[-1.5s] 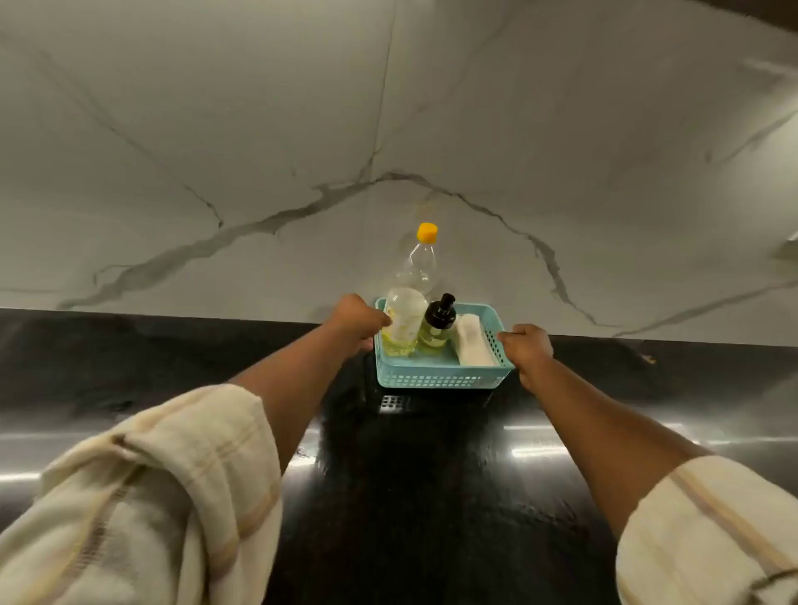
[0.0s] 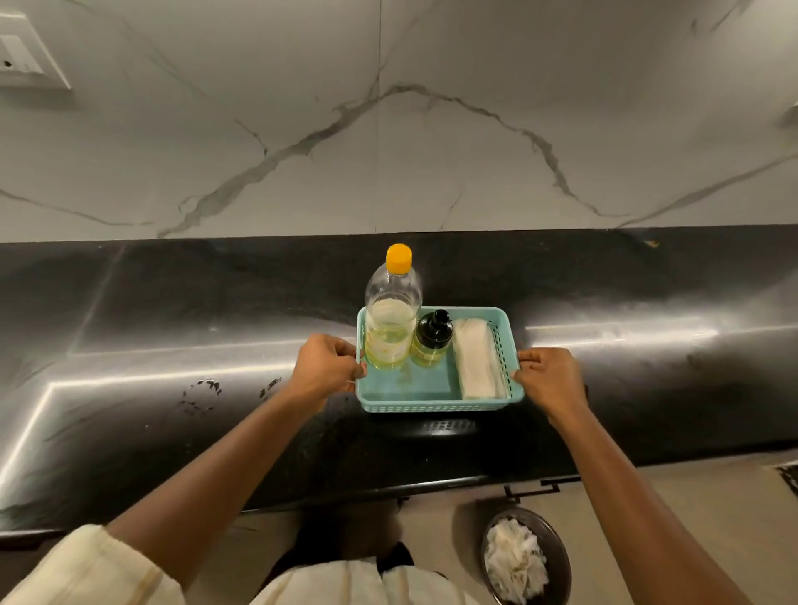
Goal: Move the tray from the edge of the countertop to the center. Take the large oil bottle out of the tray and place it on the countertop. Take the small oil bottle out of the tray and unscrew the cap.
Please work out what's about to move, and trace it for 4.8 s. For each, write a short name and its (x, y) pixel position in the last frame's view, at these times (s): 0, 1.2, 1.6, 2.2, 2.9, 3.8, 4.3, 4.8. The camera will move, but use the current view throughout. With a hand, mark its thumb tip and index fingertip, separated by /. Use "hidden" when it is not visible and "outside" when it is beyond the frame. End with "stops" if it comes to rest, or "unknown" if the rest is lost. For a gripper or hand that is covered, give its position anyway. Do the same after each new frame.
teal plastic tray: (436, 368) (419, 372) stops
large plastic oil bottle: (391, 314) (368, 292) (149, 319) (42, 390) stops
small glass oil bottle: (429, 347) (424, 357) (424, 357) (424, 357) (425, 358) (269, 217) (4, 23) (90, 132)
black nozzle cap: (435, 328) (428, 339) (428, 339) (428, 339) (432, 338) (264, 131) outside outside
yellow bottle cap: (399, 257) (344, 219) (79, 245) outside stops
stack of white paper towels: (478, 358) (449, 364) stops
left hand: (358, 374)/(360, 368) (355, 314)/(342, 269) (108, 344)/(101, 298) (29, 409)/outside (372, 367)/(376, 340) (261, 274)/(271, 219) (50, 108)/outside (119, 198)/(65, 124)
right hand: (516, 373)/(515, 359) (354, 311)/(365, 248) (130, 347)/(120, 275) (50, 414)/(58, 323) (406, 366)/(431, 334) (262, 220)/(250, 149) outside (65, 116)/(49, 3)

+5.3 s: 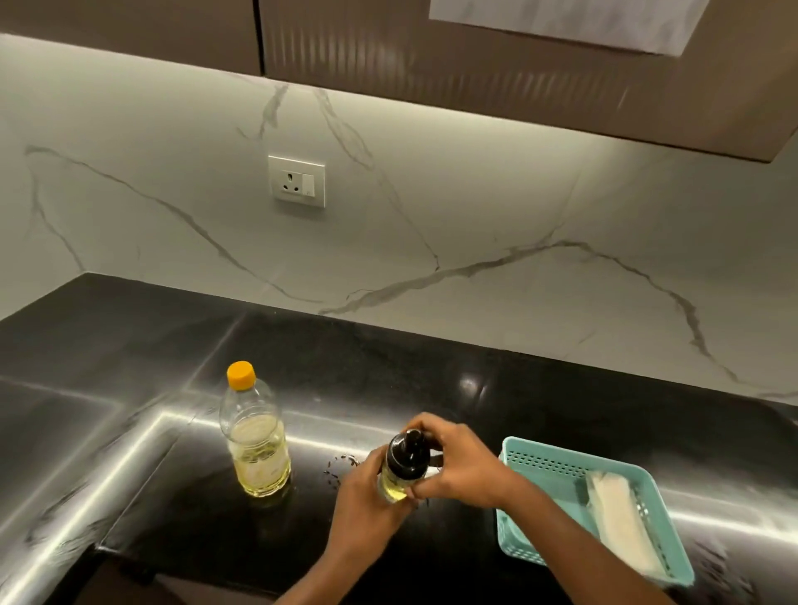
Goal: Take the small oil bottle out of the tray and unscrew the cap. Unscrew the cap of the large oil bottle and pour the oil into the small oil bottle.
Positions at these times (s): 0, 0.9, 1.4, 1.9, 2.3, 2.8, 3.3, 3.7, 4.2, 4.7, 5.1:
large plastic oil bottle: (256, 435) (256, 435) (256, 435) (256, 435) (256, 435) (256, 435) (269, 441) (287, 453) (292, 454) (297, 450) (298, 392)
small glass oil bottle: (398, 479) (397, 510) (396, 512) (399, 510) (404, 503) (403, 502) (403, 502) (403, 502) (403, 502) (400, 499) (413, 417)
black nozzle cap: (408, 453) (408, 486) (399, 489) (402, 490) (442, 456) (442, 471) stops
yellow bottle cap: (241, 373) (241, 373) (241, 373) (241, 373) (241, 373) (241, 373) (265, 378) (352, 379) (453, 533) (464, 536) (464, 536)
left hand: (422, 499)/(414, 454) (428, 521)/(414, 479) (422, 524)/(413, 492) (420, 524)/(410, 493) (431, 547)/(384, 461) (278, 439)/(201, 408) (299, 443)/(253, 398) (313, 466)/(280, 403) (316, 475)/(297, 405) (317, 473)/(302, 393) (317, 424)/(313, 343)
right hand: (414, 492)/(405, 438) (410, 523)/(403, 474) (406, 499)/(414, 481) (420, 494)/(401, 477) (457, 464)/(444, 439) (429, 437)/(411, 419) (245, 379)/(270, 373) (353, 385)/(345, 371) (443, 533)/(455, 518) (375, 519)/(401, 484) (386, 440)/(414, 400)

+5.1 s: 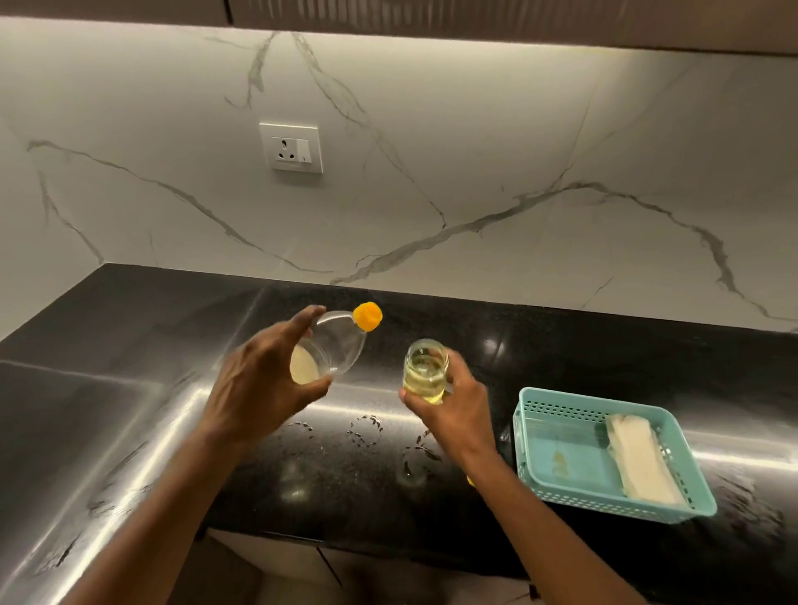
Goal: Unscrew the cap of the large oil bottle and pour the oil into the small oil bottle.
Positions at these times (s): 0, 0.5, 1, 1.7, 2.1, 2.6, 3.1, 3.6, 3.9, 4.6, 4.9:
large plastic oil bottle: (312, 355) (294, 225) (286, 155) (277, 86) (277, 86) (273, 85) (271, 80) stops
small glass oil bottle: (425, 372) (443, 279) (442, 261) (440, 259) stops
left hand: (331, 384)/(319, 306) (324, 253)/(354, 163) (298, 197)/(362, 125) (307, 166)/(392, 102) (307, 165)/(390, 100) (304, 165)/(384, 97) (309, 163)/(383, 92) stops
right hand: (401, 395)/(426, 355) (417, 302)/(444, 259) (416, 285)/(443, 236) (412, 283)/(439, 236) (412, 281)/(439, 235) (412, 280)/(440, 233) (412, 279)/(440, 233) (410, 279)/(438, 236) (409, 278)/(439, 233) stops

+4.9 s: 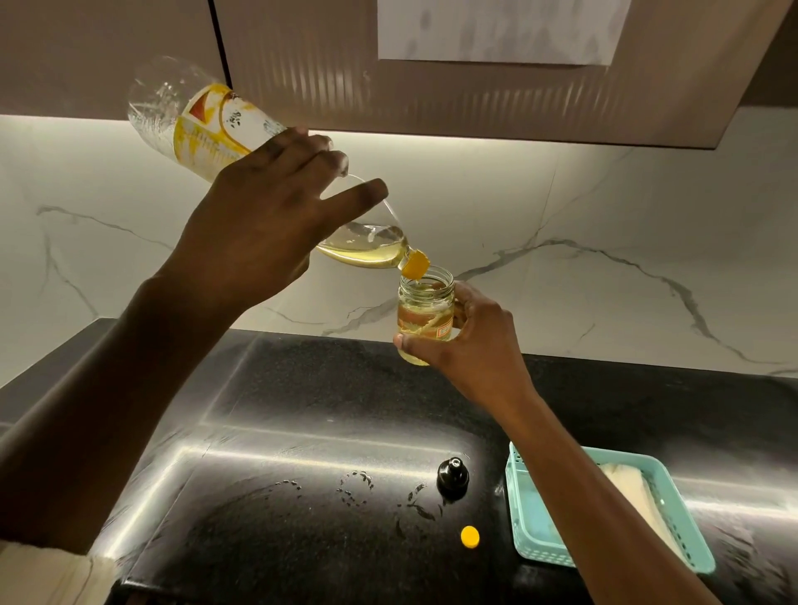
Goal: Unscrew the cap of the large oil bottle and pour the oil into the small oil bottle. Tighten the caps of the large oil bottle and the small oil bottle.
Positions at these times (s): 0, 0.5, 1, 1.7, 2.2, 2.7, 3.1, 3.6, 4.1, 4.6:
large plastic oil bottle: (268, 167) (265, 171) (264, 174) (269, 196) (280, 238) (310, 357) (294, 448) (299, 463) stops
small glass oil bottle: (425, 314) (424, 314) (424, 313) (425, 311) (422, 312) (412, 366) (413, 478) (411, 504) stops
yellow bottle cap: (469, 536) (469, 536) (469, 536) (469, 536) (469, 536) (469, 536) (469, 536) (469, 536) (457, 535) (317, 391)
left hand: (300, 240)/(362, 177) (295, 238)/(358, 176) (299, 240)/(357, 173) (299, 248)/(343, 175) (307, 267)/(339, 193) (335, 384)/(322, 303) (314, 463)/(286, 406) (321, 480)/(294, 427) (317, 476)/(291, 424) (316, 477)/(289, 419)
right hand: (396, 333)/(423, 292) (394, 335)/(421, 293) (396, 335)/(421, 293) (394, 330)/(423, 287) (392, 331)/(421, 288) (384, 392)/(412, 352) (392, 502)/(413, 459) (392, 527)/(410, 487) (455, 535)/(451, 512) (330, 401)/(322, 380)

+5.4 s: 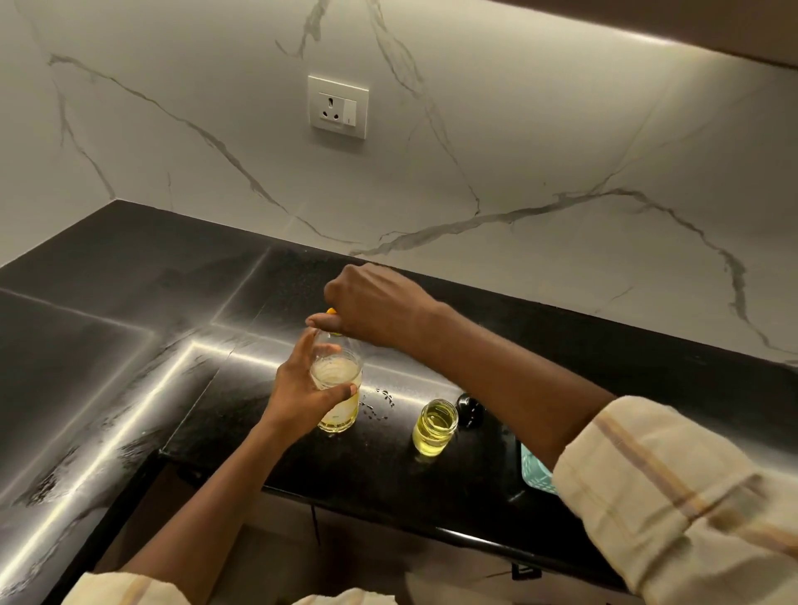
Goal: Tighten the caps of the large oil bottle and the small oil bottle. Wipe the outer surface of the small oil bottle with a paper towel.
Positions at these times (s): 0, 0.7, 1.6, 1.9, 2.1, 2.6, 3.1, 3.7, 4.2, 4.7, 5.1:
small glass oil bottle: (435, 428) (435, 428) (431, 433) (432, 434) (429, 433) (434, 432) (436, 433) (439, 428) (478, 360) (488, 333) (480, 326)
black nozzle cap: (469, 409) (468, 409) (437, 414) (439, 419) (434, 416) (436, 414) (436, 415) (440, 407) (476, 330) (480, 293) (469, 275)
white paper towel: hidden hidden hidden hidden hidden hidden (637, 458) (698, 437) (496, 407) (540, 281) (501, 360)
left hand: (354, 387)/(326, 327) (340, 433)/(302, 391) (452, 449)/(444, 419) (453, 449)/(443, 419) (453, 448)/(443, 421) (455, 452)/(440, 415) (457, 454)/(443, 413) (462, 446)/(453, 412) (507, 380)/(494, 342) (514, 346)/(502, 311) (492, 336)/(487, 293)
right hand: (308, 316)/(340, 312) (475, 431)/(465, 379) (451, 425)/(452, 412) (427, 413)/(456, 405) (451, 420)/(450, 415) (473, 396)/(497, 395) (641, 461)/(642, 463) (712, 446)/(706, 449) (508, 366)/(520, 325) (519, 361)/(539, 298) (555, 336)/(500, 318)

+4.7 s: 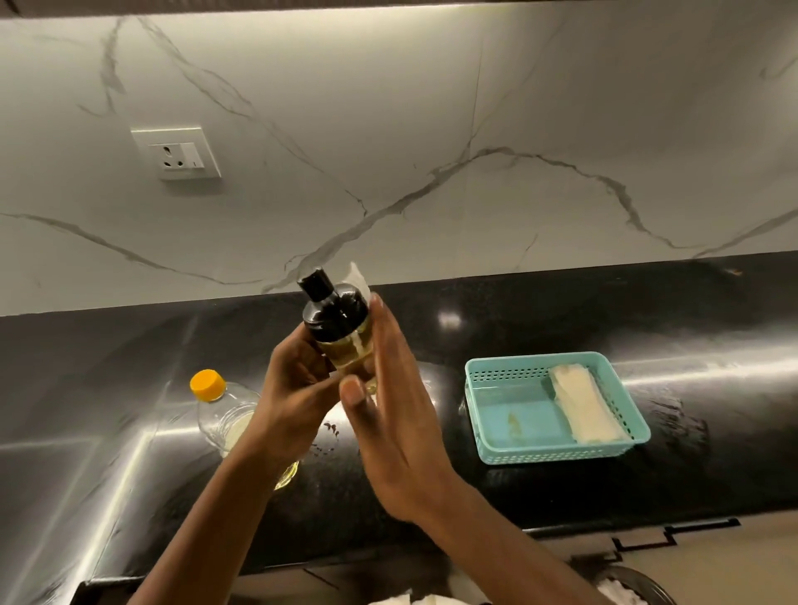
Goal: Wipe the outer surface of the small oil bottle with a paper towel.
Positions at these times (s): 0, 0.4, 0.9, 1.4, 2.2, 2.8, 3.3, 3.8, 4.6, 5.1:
small glass oil bottle: (350, 347) (349, 340) (353, 339) (357, 334) (331, 335) (340, 338) (350, 330) (360, 343) (362, 359) (353, 332)
black nozzle cap: (332, 308) (322, 292) (328, 295) (330, 288) (322, 278) (341, 284) (332, 277) (346, 293) (346, 296) (322, 285)
white paper towel: (358, 284) (373, 370) (387, 386) (392, 369) (356, 283) (302, 303) (368, 270) (379, 398) (379, 412) (379, 299)
left hand: (366, 356)/(363, 318) (358, 348)/(345, 304) (368, 351)/(354, 308) (373, 349)/(358, 305) (362, 336)/(346, 274) (366, 343)/(358, 318) (364, 339)/(346, 287) (374, 361)/(362, 298) (350, 316)/(353, 253) (378, 338)/(359, 304)
right hand: (349, 379)/(376, 298) (411, 329)/(367, 325) (436, 333)/(375, 346) (382, 364)/(391, 327) (317, 395)/(346, 294) (356, 356)/(327, 313) (371, 346)/(365, 288) (395, 336)/(347, 340) (383, 338)/(338, 345) (392, 324)/(385, 293)

